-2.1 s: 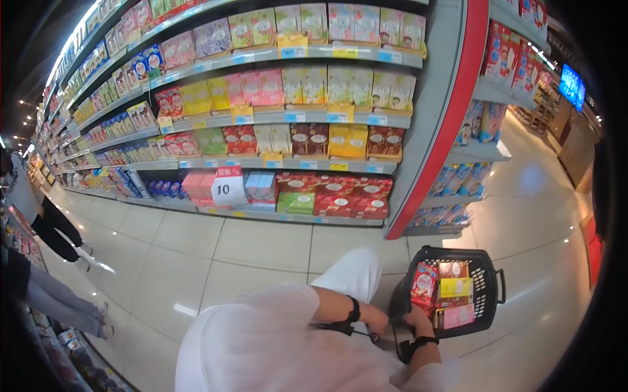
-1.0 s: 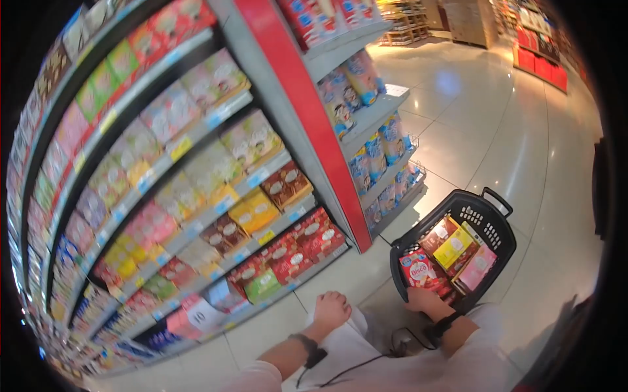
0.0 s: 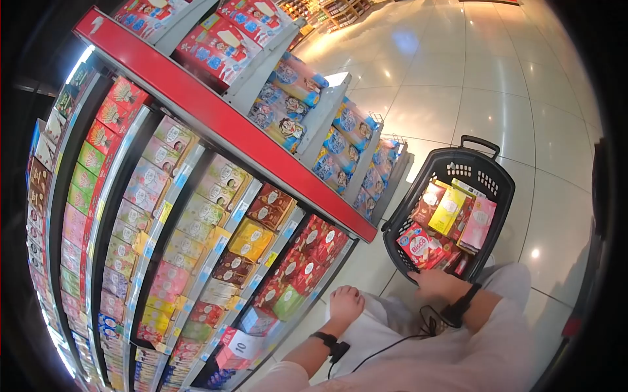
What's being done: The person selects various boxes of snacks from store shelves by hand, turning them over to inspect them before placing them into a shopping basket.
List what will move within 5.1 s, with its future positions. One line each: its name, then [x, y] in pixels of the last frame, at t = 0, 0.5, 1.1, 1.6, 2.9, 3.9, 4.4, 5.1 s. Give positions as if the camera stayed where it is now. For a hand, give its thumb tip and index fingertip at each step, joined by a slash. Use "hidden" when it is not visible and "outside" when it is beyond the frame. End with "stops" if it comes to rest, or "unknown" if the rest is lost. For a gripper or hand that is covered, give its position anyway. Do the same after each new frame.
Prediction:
right hand: [419, 292]/[412, 273] [410, 289]/[405, 270] [416, 291]/[410, 273] [416, 293]/[408, 273] [414, 289]/[404, 266] [409, 285]/[400, 262] stops

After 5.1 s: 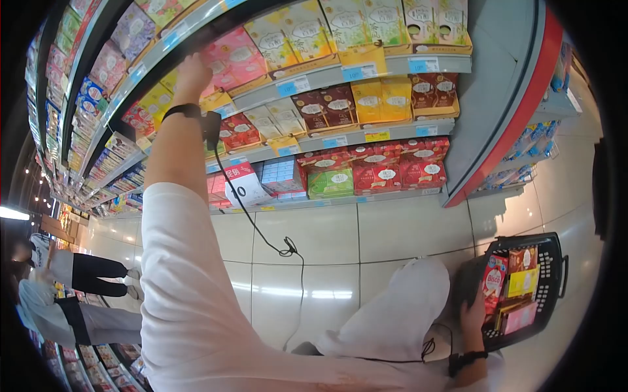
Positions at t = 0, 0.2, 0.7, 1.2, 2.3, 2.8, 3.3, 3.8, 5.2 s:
pink snack box: [203, 78] [197, 75] [181, 78] [433, 290] [441, 283] [449, 285] [500, 313] [489, 315] [488, 273]
left hand: [203, 69]/[200, 56] [203, 62]/[195, 56] [180, 90]/[170, 75] [439, 282]/[442, 262] [442, 257]/[455, 258] [448, 260]/[457, 267] [458, 273]/[463, 274] [459, 273]/[463, 278] [463, 276]/[465, 279]
right hand: [467, 305]/[483, 282] [468, 304]/[483, 281] [466, 302]/[484, 280] [452, 329]/[461, 306] [468, 315]/[483, 296] [469, 324]/[480, 303] [511, 324]/[515, 311] [499, 320]/[499, 314] [494, 298]/[497, 290]

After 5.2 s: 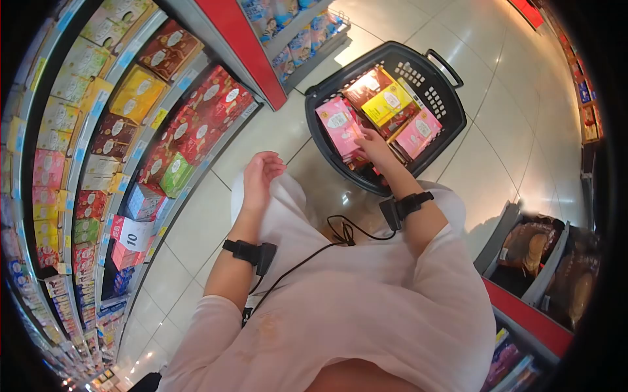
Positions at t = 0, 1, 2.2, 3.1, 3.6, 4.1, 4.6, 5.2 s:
pink snack box: hidden [37, 206] [41, 180] [197, 183] [411, 99] [421, 82] [415, 87] [420, 93]
left hand: [256, 156]/[275, 154] [84, 171]/[82, 166] [39, 161]/[34, 148] [178, 195]/[173, 176] [333, 151]/[331, 133] [342, 159]/[342, 146] [349, 162]/[350, 155] [206, 164]/[207, 157]
right hand: [355, 140]/[358, 132] [328, 156]/[323, 144] [268, 197]/[268, 194] [279, 189]/[274, 165] [417, 116]/[424, 106] [428, 92]/[431, 86] [406, 96]/[410, 90] [249, 232]/[244, 229]

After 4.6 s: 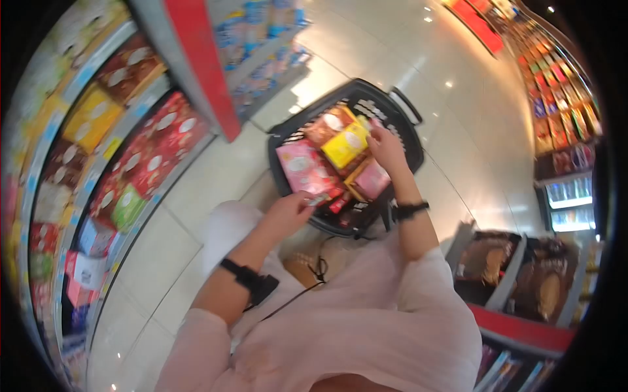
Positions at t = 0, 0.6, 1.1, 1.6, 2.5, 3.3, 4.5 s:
yellow and white snack box: hidden hidden hidden hidden [162, 259] [330, 129] [332, 122]
left hand: [313, 209]/[313, 201] [164, 211]/[165, 203] unknown
right hand: [369, 139]/[373, 133] [224, 293]/[219, 292] [175, 309]/[165, 310] [165, 312]/[157, 310] [200, 286]/[183, 245] [322, 152]/[325, 142] [190, 307]/[181, 305]

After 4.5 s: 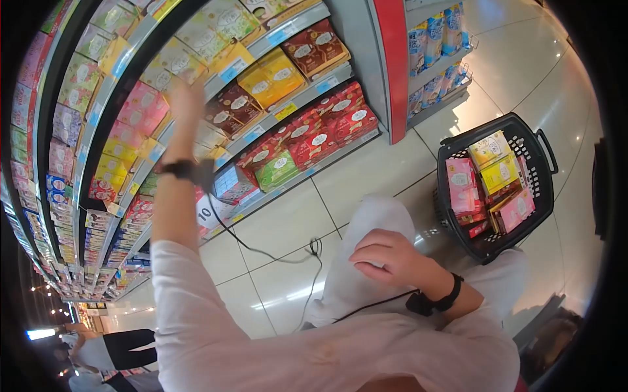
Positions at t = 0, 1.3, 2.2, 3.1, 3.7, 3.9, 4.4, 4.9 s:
yellow and white snack box: [162, 74] [357, 200] [415, 211] [492, 170] [501, 174] stops
left hand: [200, 81]/[187, 69] [311, 175]/[313, 156] [398, 193]/[396, 178] [408, 198]/[408, 184] [418, 211]/[419, 200] [417, 215]/[418, 203] [383, 194]/[387, 186] [209, 65]/[196, 55]
right hand: [358, 265]/[355, 260] [402, 253]/[413, 214] [435, 215]/[428, 215] [505, 187]/[501, 180] [492, 191]/[491, 186] [492, 189]/[490, 186] [450, 207]/[445, 200] [414, 229]/[411, 224]

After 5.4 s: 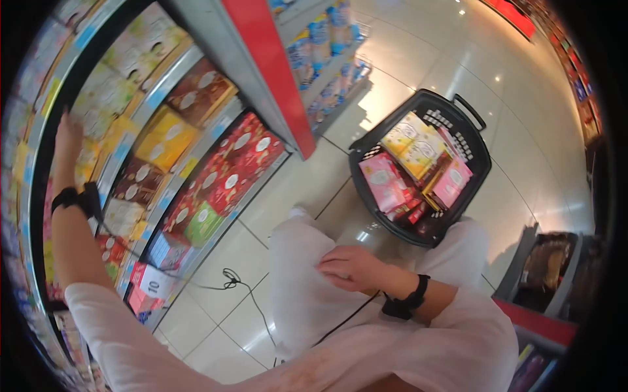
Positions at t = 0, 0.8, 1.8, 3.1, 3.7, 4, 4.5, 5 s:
green and white snack box: [90, 118] [107, 185] [359, 206] [447, 132] [443, 132] stops
left hand: [76, 125]/[66, 106] [72, 203]/[57, 184] [352, 199]/[339, 186] [347, 203]/[351, 200] [351, 211]/[353, 204] [292, 210]/[294, 201] [96, 110]/[86, 98] [90, 97]/[83, 84]
right hand: [329, 277]/[322, 271] [340, 268]/[334, 257] [390, 220]/[380, 218] [466, 149]/[468, 142] [450, 148]/[456, 145] [454, 148]/[461, 139] [456, 150]/[459, 141] [448, 149]/[450, 145]

